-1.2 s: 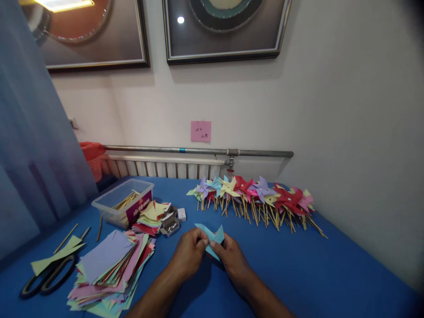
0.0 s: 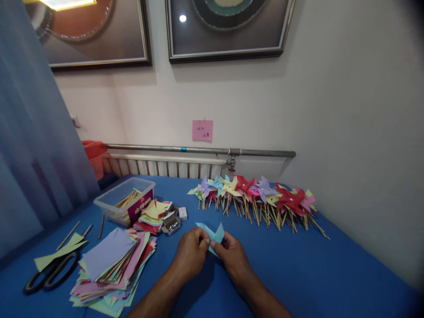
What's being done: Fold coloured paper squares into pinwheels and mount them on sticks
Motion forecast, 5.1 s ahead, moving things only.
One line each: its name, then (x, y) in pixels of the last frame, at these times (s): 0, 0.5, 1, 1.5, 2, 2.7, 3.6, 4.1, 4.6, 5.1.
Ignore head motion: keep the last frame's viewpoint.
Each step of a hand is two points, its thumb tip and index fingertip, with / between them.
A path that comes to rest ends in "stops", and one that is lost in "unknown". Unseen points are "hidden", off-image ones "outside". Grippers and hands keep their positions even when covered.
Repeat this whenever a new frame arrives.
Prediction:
left hand: (205, 240)/(207, 244) (205, 240)/(208, 244) (206, 240)/(208, 245) (206, 241)/(208, 246) (206, 241)/(209, 246) (214, 239)/(207, 240) (212, 240)/(207, 243) (216, 242)/(210, 244) (213, 240)/(210, 242) (213, 239)/(209, 242)
right hand: (209, 240)/(207, 236) (209, 239)/(209, 237) (209, 239)/(210, 239) (209, 239)/(211, 240) (210, 238)/(211, 239) (211, 238)/(208, 231) (209, 239)/(206, 236) (210, 239)/(208, 241) (216, 233)/(213, 238) (213, 235)/(208, 235)

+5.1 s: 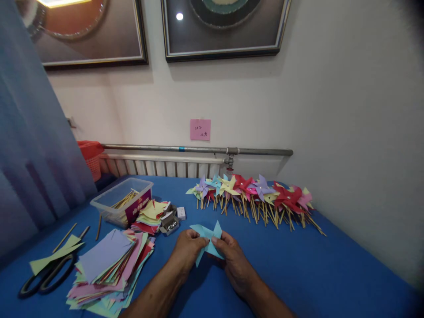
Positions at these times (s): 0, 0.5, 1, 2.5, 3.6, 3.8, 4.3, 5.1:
light blue paper pinwheel: (209, 240) (210, 241) (209, 242) (202, 233) (208, 236) stops
left hand: (211, 238)/(207, 241) (207, 225)/(206, 241) (213, 239)/(212, 241) (204, 230)/(201, 233) (211, 232)/(206, 236) stops
right hand: (211, 235)/(206, 234) (211, 234)/(208, 235) (209, 236)/(206, 236) (209, 239)/(214, 226) (209, 242)/(215, 220) (209, 242)/(215, 220) (208, 245)/(214, 219) (209, 242)/(215, 220)

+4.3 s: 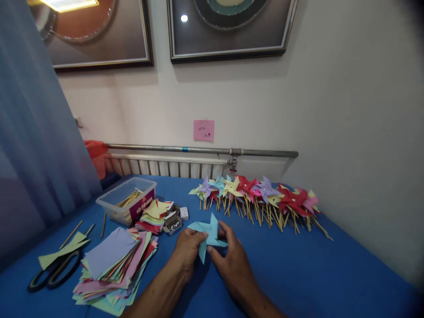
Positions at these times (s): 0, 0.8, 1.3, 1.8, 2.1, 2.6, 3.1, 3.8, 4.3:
light blue paper pinwheel: (209, 235) (211, 235) (211, 236) (208, 230) (212, 233) (217, 233) (218, 235) stops
left hand: (212, 232)/(208, 234) (214, 233)/(208, 236) (215, 234)/(211, 238) (210, 227)/(210, 231) (214, 228)/(214, 231) (218, 231)/(216, 232) (212, 230)/(209, 231) (218, 238)/(213, 242) (215, 238)/(211, 241)
right hand: (211, 246)/(217, 220) (212, 243)/(218, 221) (218, 230)/(215, 228) (210, 241)/(209, 231) (212, 237)/(213, 232) (215, 234)/(216, 237) (215, 233)/(216, 232) stops

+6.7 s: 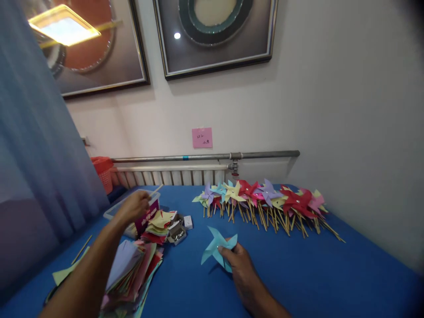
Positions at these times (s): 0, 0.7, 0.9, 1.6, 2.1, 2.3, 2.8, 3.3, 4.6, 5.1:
thin wooden stick: hidden (200, 226) (201, 227) (206, 247) hidden hidden hidden hidden hidden hidden
right hand: (218, 244)/(219, 244) (219, 242)/(222, 243) (218, 242)/(222, 242) (218, 241)/(222, 239) (220, 239)/(224, 239) stops

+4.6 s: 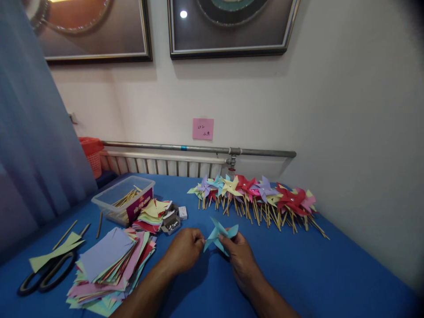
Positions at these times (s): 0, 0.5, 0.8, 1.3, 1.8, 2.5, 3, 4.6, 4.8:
light blue paper pinwheel: (219, 235) (220, 234) (221, 232) (223, 231) (222, 231) (223, 231) (222, 231) (219, 226) (212, 217)
thin wooden stick: hidden hidden hidden (212, 250) (211, 251) (206, 263) (207, 261) hidden (209, 250)
left hand: (201, 242)/(203, 249) (203, 243)/(203, 249) (203, 244)/(205, 249) (213, 251)/(211, 253) (212, 250)/(210, 253) (216, 252)/(209, 254) (214, 256)/(208, 258) unknown
right hand: (218, 232)/(221, 232) (219, 231)/(221, 229) (219, 231)/(221, 226) (222, 230)/(223, 226) (222, 230)/(221, 227) (222, 231)/(221, 225) (222, 231)/(221, 225) (225, 225)/(222, 222) (227, 224)/(222, 224)

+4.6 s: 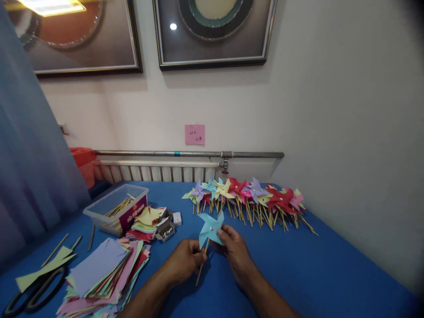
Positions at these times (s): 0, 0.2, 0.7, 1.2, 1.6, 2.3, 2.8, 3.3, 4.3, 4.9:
light blue paper pinwheel: (211, 229) (205, 220) (207, 221) (201, 217) (204, 216) (197, 211) (198, 212) (195, 216) stops
thin wooden stick: hidden (202, 253) (205, 252) (201, 248) (204, 249) (200, 240) (200, 240) (198, 243) stops
right hand: (217, 227)/(214, 225) (218, 226)/(214, 227) (205, 240)/(205, 243) (208, 237)/(210, 243) (213, 235)/(213, 242) (200, 252)/(201, 256) (201, 252)/(201, 259) (200, 256)/(201, 263) stops

